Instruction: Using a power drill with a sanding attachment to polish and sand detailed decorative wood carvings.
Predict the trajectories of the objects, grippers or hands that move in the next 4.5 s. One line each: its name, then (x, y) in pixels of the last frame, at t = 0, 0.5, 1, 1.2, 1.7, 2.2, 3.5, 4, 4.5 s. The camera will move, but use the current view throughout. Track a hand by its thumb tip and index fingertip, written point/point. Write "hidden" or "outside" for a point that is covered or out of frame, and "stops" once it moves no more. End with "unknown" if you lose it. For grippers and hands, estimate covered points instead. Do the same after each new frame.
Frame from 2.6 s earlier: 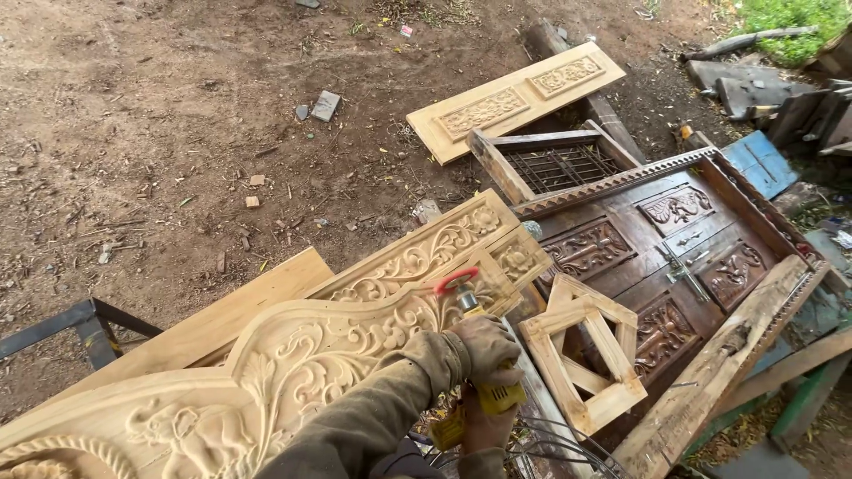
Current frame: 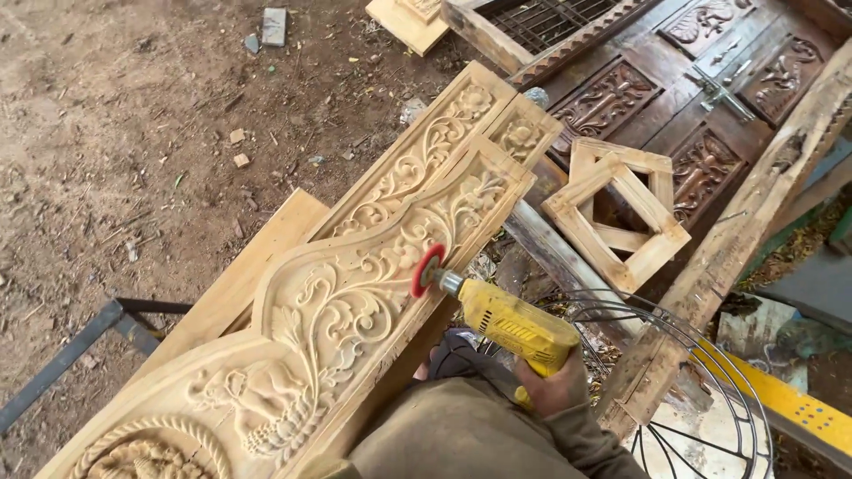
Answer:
yellow power drill with red sanding wheel: (513, 323) (501, 337) (477, 349) (464, 356) (458, 366) (432, 345) hidden hidden (362, 374)
right hand: (515, 361)/(541, 332) (503, 379)/(532, 350) (487, 392)/(507, 342) (477, 410)/(491, 344) (479, 418)/(482, 347) (446, 400)/(450, 340) unknown

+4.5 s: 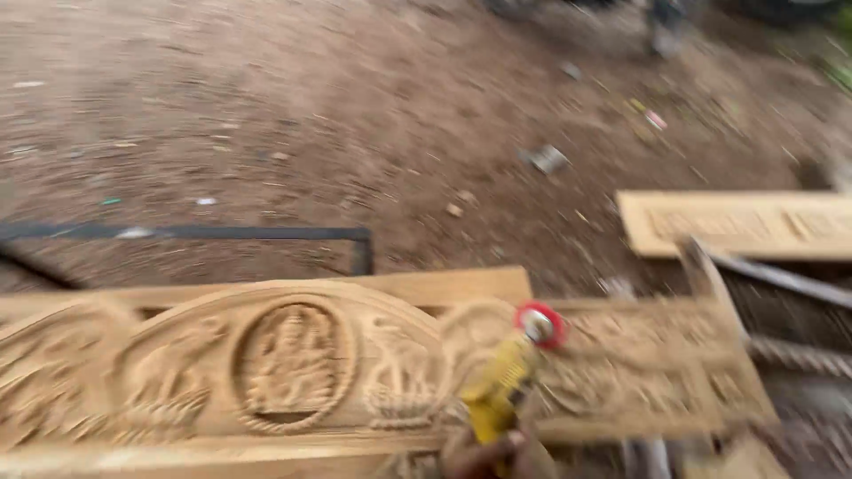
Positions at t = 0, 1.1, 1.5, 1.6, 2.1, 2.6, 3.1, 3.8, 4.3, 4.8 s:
yellow power drill with red sanding wheel: (503, 379) (623, 308) (632, 318) (641, 320) (655, 314) (591, 293) (526, 305) (487, 327) (489, 346) (502, 338)
left hand: (502, 435)/(512, 402) (609, 284)/(619, 270) (650, 299)/(649, 281) (653, 298)/(650, 279) (643, 290)/(638, 271) (572, 293)/(562, 272) (517, 326)/(498, 301) (494, 354)/(459, 337) (488, 370)/(453, 360) (501, 363)/(462, 355)
right hand: outside/(469, 413) (596, 292)/(631, 270) (620, 297)/(651, 281) (626, 302)/(654, 286) (622, 304)/(647, 284) (578, 313)/(604, 277) (528, 330)/(534, 278) (503, 350)/(479, 294) (514, 369)/(484, 312) (528, 354)/(496, 305)

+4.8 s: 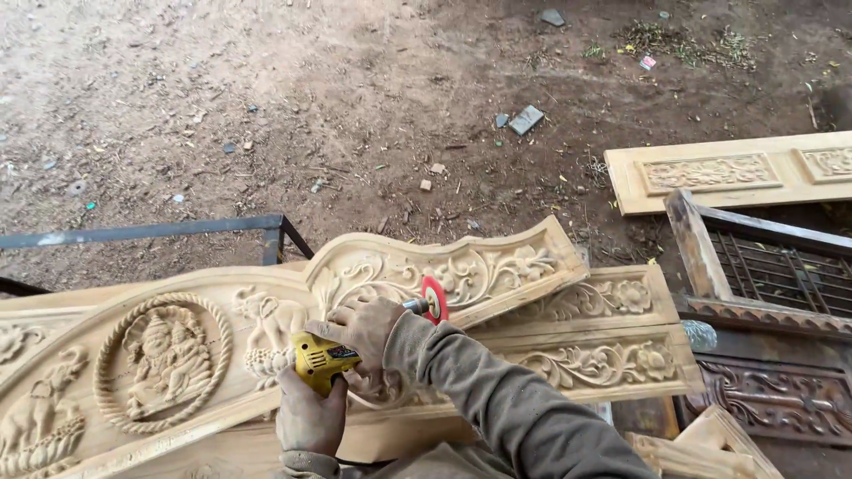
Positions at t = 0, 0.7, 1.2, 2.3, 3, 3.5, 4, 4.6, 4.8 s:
yellow power drill with red sanding wheel: (333, 354) (366, 212) (432, 192) (436, 189) (448, 197) (463, 186) (444, 176) (451, 172) (456, 176)
left hand: (341, 378)/(298, 373) (359, 243)/(333, 218) (409, 188)/(405, 160) (415, 184)/(411, 155) (429, 182)/(426, 163) (439, 184)/(437, 162) (418, 176)/(413, 156) (426, 163)/(423, 151) (432, 174)/(428, 157)
right hand: (353, 372)/(307, 324) (367, 240)/(358, 174) (407, 206)/(422, 151) (413, 200)/(432, 151) (428, 203)/(447, 161) (437, 200)/(454, 148) (417, 191)/(429, 133) (428, 190)/(442, 135) (435, 196)/(450, 141)

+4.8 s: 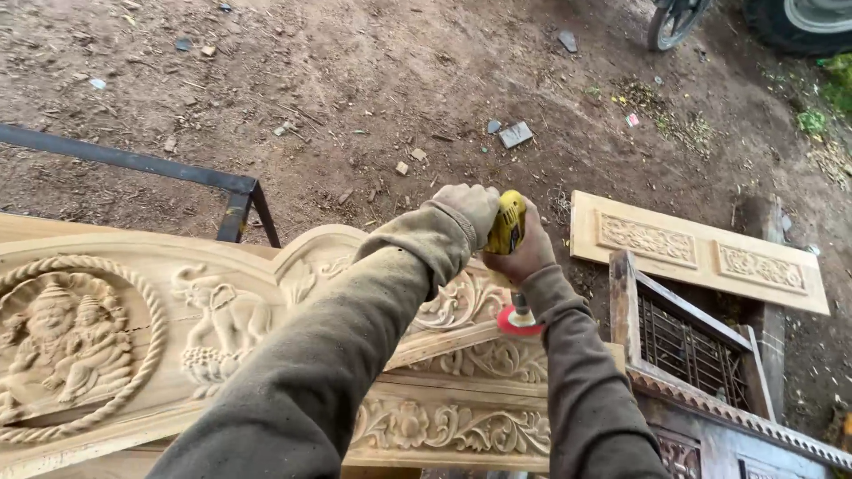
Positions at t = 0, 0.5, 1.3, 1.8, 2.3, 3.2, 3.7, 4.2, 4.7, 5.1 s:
yellow power drill with red sanding wheel: (507, 237) (510, 263) (506, 425) (446, 431) (313, 411) (286, 465) (334, 428) (356, 477) outside (477, 477)
arched wooden panel carved with elephants and deity: (220, 319) (220, 319) (220, 319) (220, 319) (198, 334) (208, 326) (212, 316) (237, 318) stops
left hand: (482, 225)/(483, 203) (487, 294)/(478, 246) outside/(480, 448) outside/(300, 432) outside outside outside (239, 460)/(231, 444) outside (507, 464)/(501, 460)
right hand: (477, 250)/(510, 194) (491, 296)/(521, 221) (513, 478)/(509, 418) outside/(437, 432) (286, 468)/(350, 384) outside/(304, 430) outside/(337, 400) outside/(388, 457) outside outside

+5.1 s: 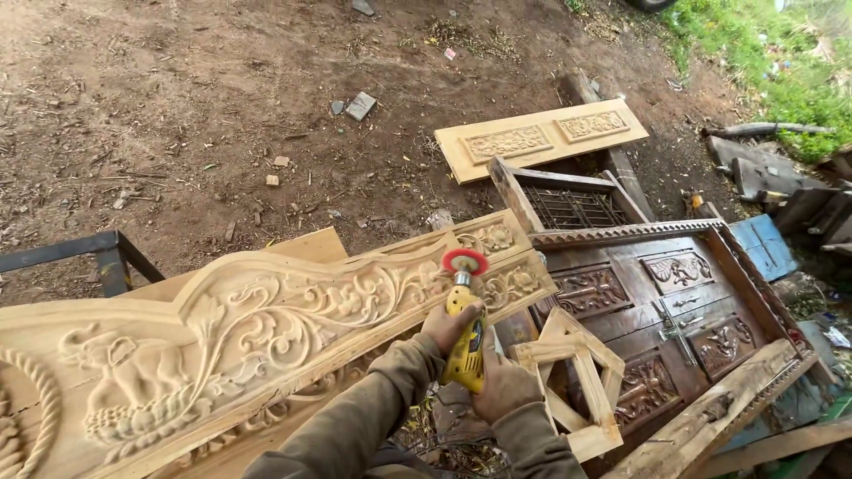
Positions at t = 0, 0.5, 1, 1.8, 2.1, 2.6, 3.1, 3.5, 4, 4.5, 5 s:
yellow power drill with red sanding wheel: (463, 333) (446, 290) (440, 284) (432, 293) (390, 304) (358, 345) (441, 293) (520, 325) (550, 300) (430, 322) (441, 291)
arched wooden panel carved with elephants and deity: (200, 357) (200, 357) (200, 357) (200, 357) (200, 357) (200, 357) (184, 365) (165, 366) (130, 423) (171, 422) (171, 422)
left hand: (477, 307)/(475, 313) (464, 275)/(458, 281) (453, 270)/(447, 276) (446, 277)/(437, 285) (400, 286)/(401, 293) (368, 328)/(367, 333) (363, 339)/(338, 296) (325, 351)/(327, 312) (267, 444)/(290, 399) (465, 404)/(457, 377) (507, 285)/(467, 248)
right hand: (467, 377)/(496, 328) (453, 335)/(479, 284) (435, 327)/(468, 279) (436, 339)/(462, 287) (402, 350)/(418, 293) (385, 397)/(391, 330) (453, 336)/(470, 284) (522, 365)/(522, 330) (578, 336)/(552, 307) (474, 315)/(451, 320) (473, 265)/(436, 271)

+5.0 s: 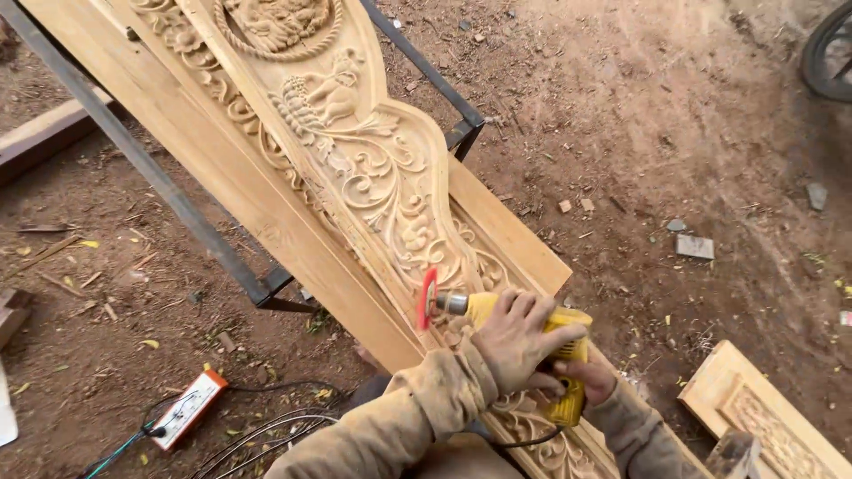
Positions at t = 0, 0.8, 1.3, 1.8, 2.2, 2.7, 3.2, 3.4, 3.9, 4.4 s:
yellow power drill with red sanding wheel: (522, 326) (516, 283) (519, 269) (510, 247) (503, 241) (528, 269) (541, 299) (545, 306) (543, 349) (534, 357)
left hand: (560, 398)/(586, 326) (557, 333)/(573, 280) (567, 305)/(572, 251) (564, 270)/(557, 216) (555, 248)/(536, 200) (570, 284)/(559, 235) (589, 328)/(578, 276) (594, 344)/(589, 289) (588, 402)/(594, 339) (566, 422)/(570, 346)
right hand: (565, 362)/(540, 325) (556, 328)/(521, 292) (561, 309)/(531, 278) (559, 269)/(530, 258) (555, 251)/(525, 250) (580, 302)/(552, 279) (594, 330)/(563, 319) (596, 334)/(566, 326) (589, 384)/(559, 365) (562, 403)/(542, 370)

